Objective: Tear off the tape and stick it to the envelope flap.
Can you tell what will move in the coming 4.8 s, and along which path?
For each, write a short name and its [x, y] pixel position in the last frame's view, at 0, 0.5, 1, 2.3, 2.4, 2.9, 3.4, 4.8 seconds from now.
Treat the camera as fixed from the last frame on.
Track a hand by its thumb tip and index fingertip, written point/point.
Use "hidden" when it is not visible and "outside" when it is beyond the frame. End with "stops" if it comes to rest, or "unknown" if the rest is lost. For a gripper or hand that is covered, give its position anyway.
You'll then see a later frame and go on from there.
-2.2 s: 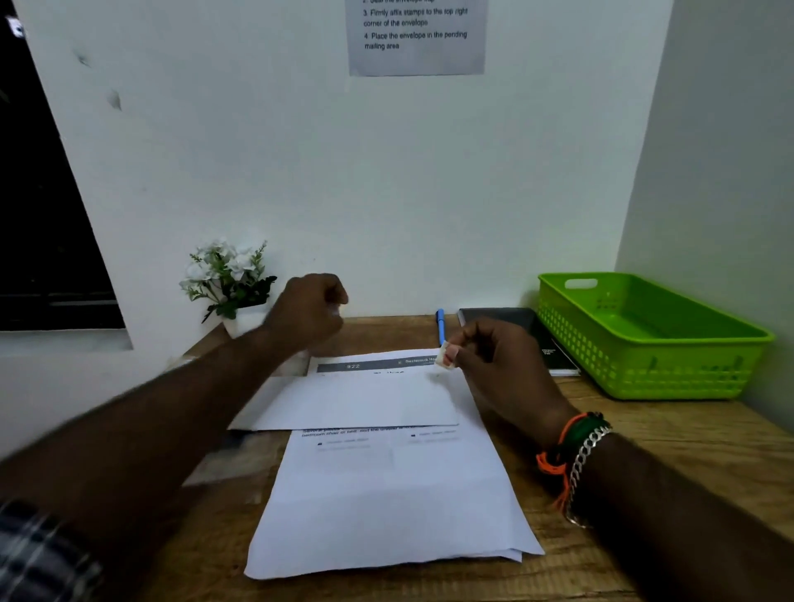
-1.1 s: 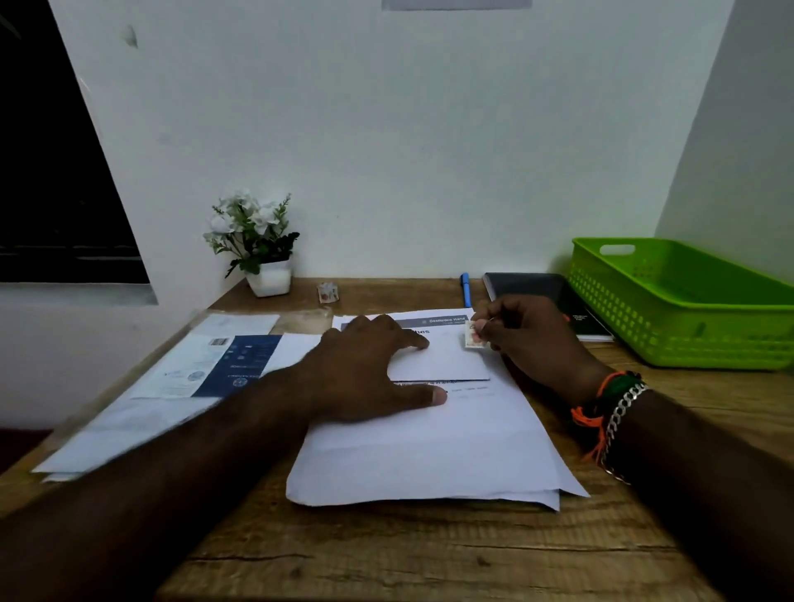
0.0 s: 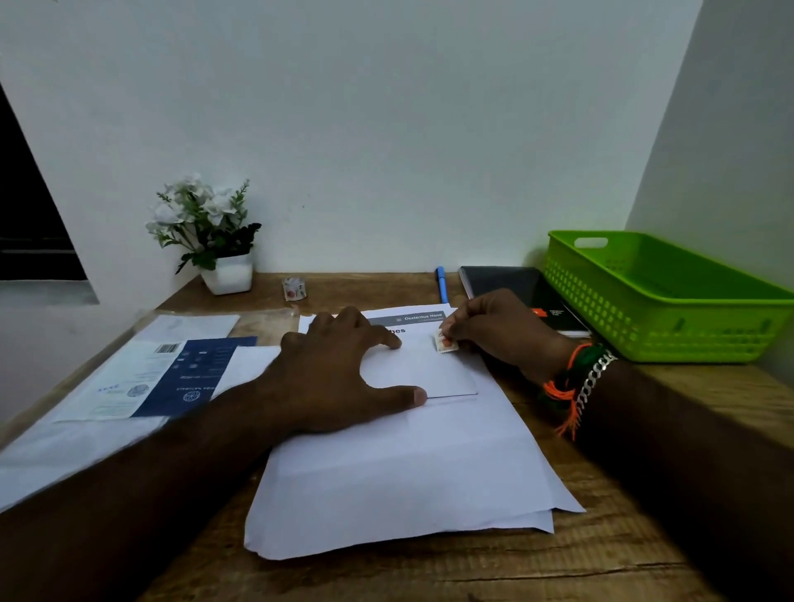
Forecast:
white envelope: [363, 370] [361, 371] [361, 371] [331, 368] stops
left hand: [426, 392]/[401, 343] [428, 395]/[403, 345] [426, 395]/[403, 345] [429, 344]/[438, 332] [430, 343]/[437, 331] [428, 339]/[444, 336] [414, 334]/[438, 334] [423, 339]/[436, 333]
right hand: [452, 332]/[448, 339] [448, 334]/[446, 342] [446, 334]/[444, 342] [471, 335]/[451, 333] [472, 336]/[450, 336] [484, 341]/[453, 349] [477, 346]/[445, 353] [471, 346]/[444, 354]

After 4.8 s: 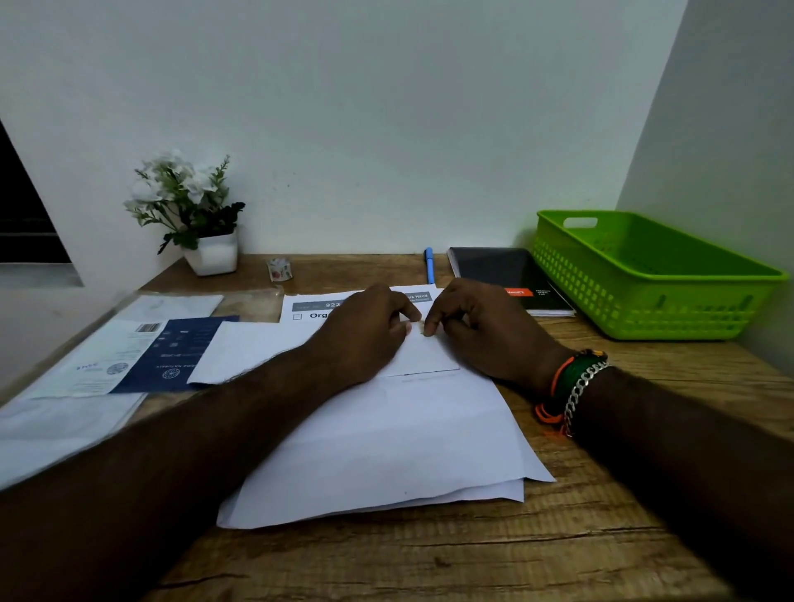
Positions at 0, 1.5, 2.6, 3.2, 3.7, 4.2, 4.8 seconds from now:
small postage stamp: [423, 328] [423, 327] hidden [427, 328] [428, 317] [588, 275] hidden
white envelope: [313, 348] [313, 347] [315, 350] [330, 355] [322, 347] [443, 295] [780, 247]
left hand: [407, 318]/[420, 312] [404, 316]/[416, 313] [408, 325]/[420, 319] [320, 352]/[302, 319] [305, 329]/[297, 303] [338, 240]/[331, 240] [662, 263]/[635, 249]
right hand: [453, 323]/[427, 332] [455, 324]/[419, 327] [437, 333]/[428, 341] [429, 325]/[438, 321] [429, 313]/[441, 323] [591, 268]/[602, 270] outside

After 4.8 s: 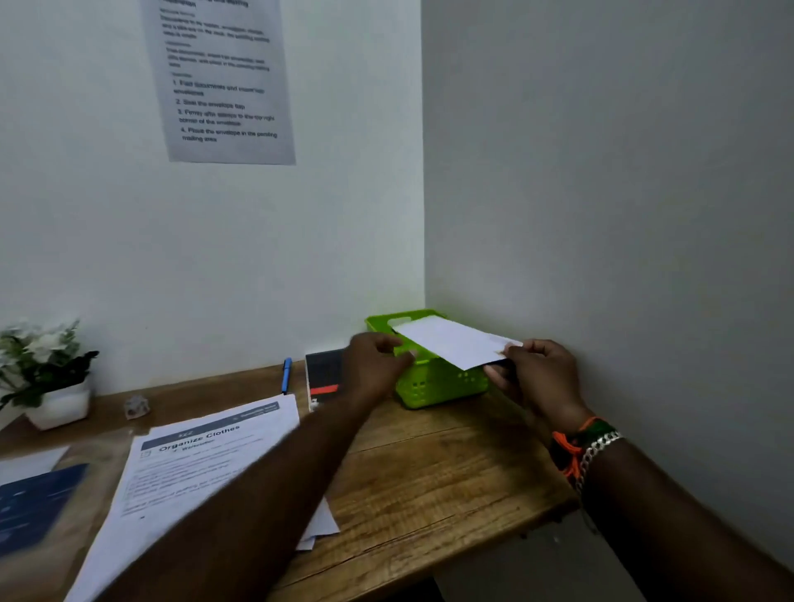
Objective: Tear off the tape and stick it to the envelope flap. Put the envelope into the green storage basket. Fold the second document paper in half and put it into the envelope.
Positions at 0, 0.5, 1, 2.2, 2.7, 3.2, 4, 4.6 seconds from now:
white envelope: [454, 340] [436, 352] [418, 358] stops
printed document sheet: [205, 478] [205, 478] [205, 478] [209, 482] [196, 474] [188, 485] [210, 481] [213, 480]
left hand: [415, 354]/[402, 346] [422, 371]/[414, 356] [398, 380]/[395, 357] [201, 454]/[185, 416] [201, 454]/[195, 389] [175, 429]/[175, 425] [210, 456]/[219, 430] [227, 441]/[226, 440]
right hand: [505, 346]/[512, 343] [464, 336]/[480, 341] [435, 349]/[446, 356] [266, 414]/[274, 388] [270, 423]/[274, 376] [282, 398]/[275, 396] [266, 446]/[256, 426] [242, 440]/[242, 431]

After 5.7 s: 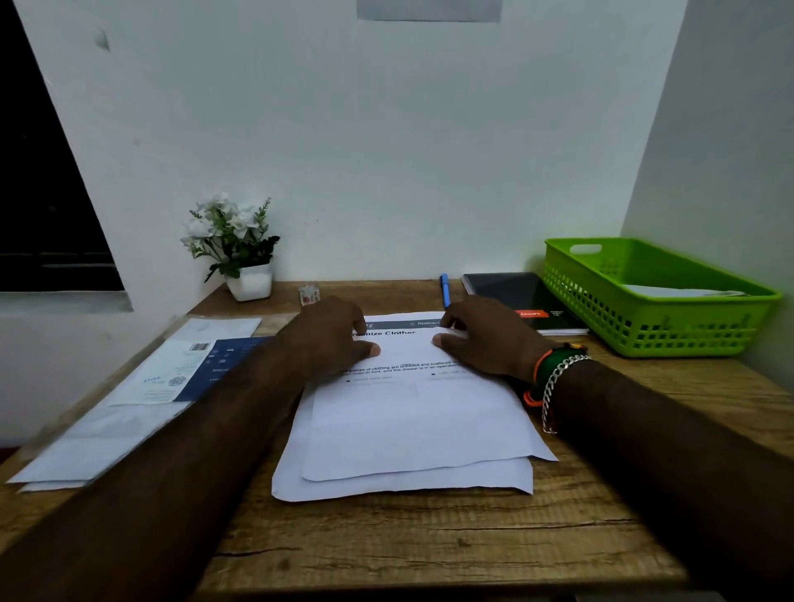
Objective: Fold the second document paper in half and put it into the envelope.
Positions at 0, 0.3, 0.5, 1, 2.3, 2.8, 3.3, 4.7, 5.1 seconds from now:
printed document sheet: [409, 379] [413, 386] [422, 388] [429, 367] [411, 375] [411, 378] [399, 374] [416, 360] [414, 356]
left hand: [377, 348]/[362, 333] [385, 345]/[370, 336] [404, 309]/[399, 311] [335, 300]/[326, 310] [381, 367]/[377, 353] [430, 363]/[416, 337] [351, 336]/[343, 345] [405, 309]/[404, 314] [354, 305]/[339, 325]
right hand: [434, 339]/[445, 329] [441, 326]/[444, 320] [434, 314]/[445, 311] [462, 298]/[472, 298] [455, 356]/[452, 351] [428, 356]/[422, 339] [433, 344]/[426, 346] [434, 313]/[447, 316] [443, 315]/[453, 317]

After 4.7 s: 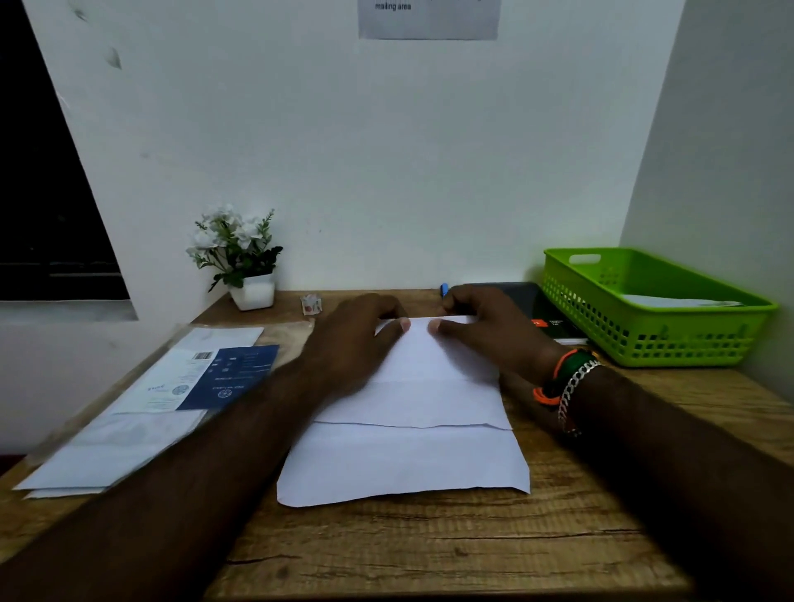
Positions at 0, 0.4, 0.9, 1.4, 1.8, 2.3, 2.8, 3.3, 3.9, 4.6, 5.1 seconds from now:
printed document sheet: [416, 370] [414, 366] [404, 358] [397, 350] [405, 367] [406, 365] [392, 368] [400, 366] [406, 353] [405, 350] [399, 367]
left hand: [405, 319]/[404, 324] [354, 315]/[340, 335] [354, 306]/[348, 318] [367, 297]/[337, 328] [371, 367]/[377, 361] [406, 366]/[404, 354] [346, 349]/[332, 349] [373, 354]/[338, 345] [415, 314]/[408, 321] [356, 316]/[349, 327] [349, 354]/[349, 351]
right hand: [433, 323]/[446, 326] [442, 325]/[452, 327] [460, 315]/[463, 320] [464, 325]/[464, 321] [457, 373]/[452, 367] [412, 368]/[412, 351] [416, 363]/[417, 351] [453, 334]/[475, 342] [433, 319]/[442, 325] [451, 318]/[463, 325] [457, 346]/[462, 345]

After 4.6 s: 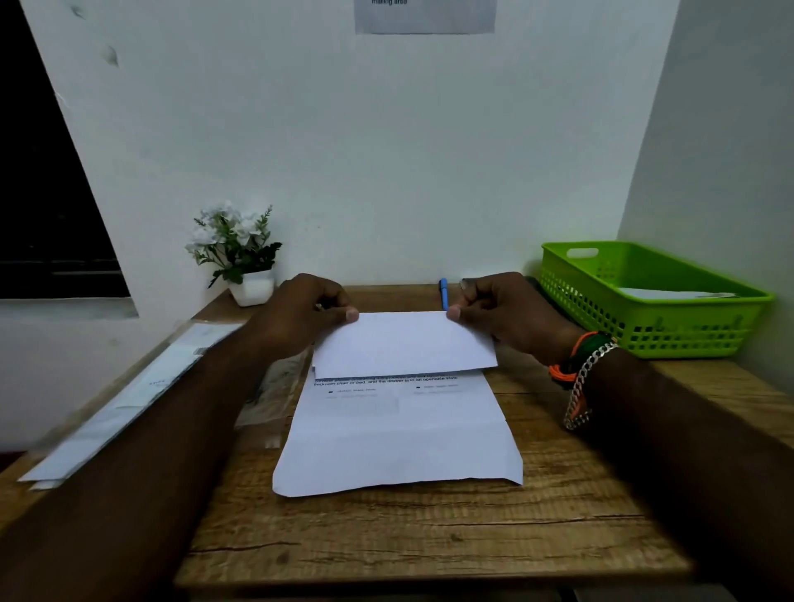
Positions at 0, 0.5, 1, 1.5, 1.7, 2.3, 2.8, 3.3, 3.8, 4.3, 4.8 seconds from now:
printed document sheet: [403, 344] [398, 362] [355, 361] [407, 362] stops
white envelope: [130, 401] [130, 401] [130, 401] [90, 437] [97, 439] [74, 436] outside [172, 287] [304, 327] [317, 333] [321, 338]
left hand: [354, 310]/[348, 322] [348, 348]/[348, 345] [168, 427]/[181, 398] [81, 490]/[137, 417] [98, 471]/[136, 419] [93, 474]/[110, 404] [55, 417]/outside [305, 329]/[255, 159] [364, 364]/[363, 257] [382, 373]/[374, 267] [387, 381]/[377, 278]
right hand: [449, 311]/[461, 319] [455, 339]/[460, 338] [352, 373]/[362, 378] [112, 484]/[112, 457] [119, 475]/[128, 457] [85, 438]/[102, 448] outside/[7, 332] [337, 244]/[350, 204] [415, 294]/[417, 307] [415, 317]/[407, 321] [415, 325]/[414, 327]

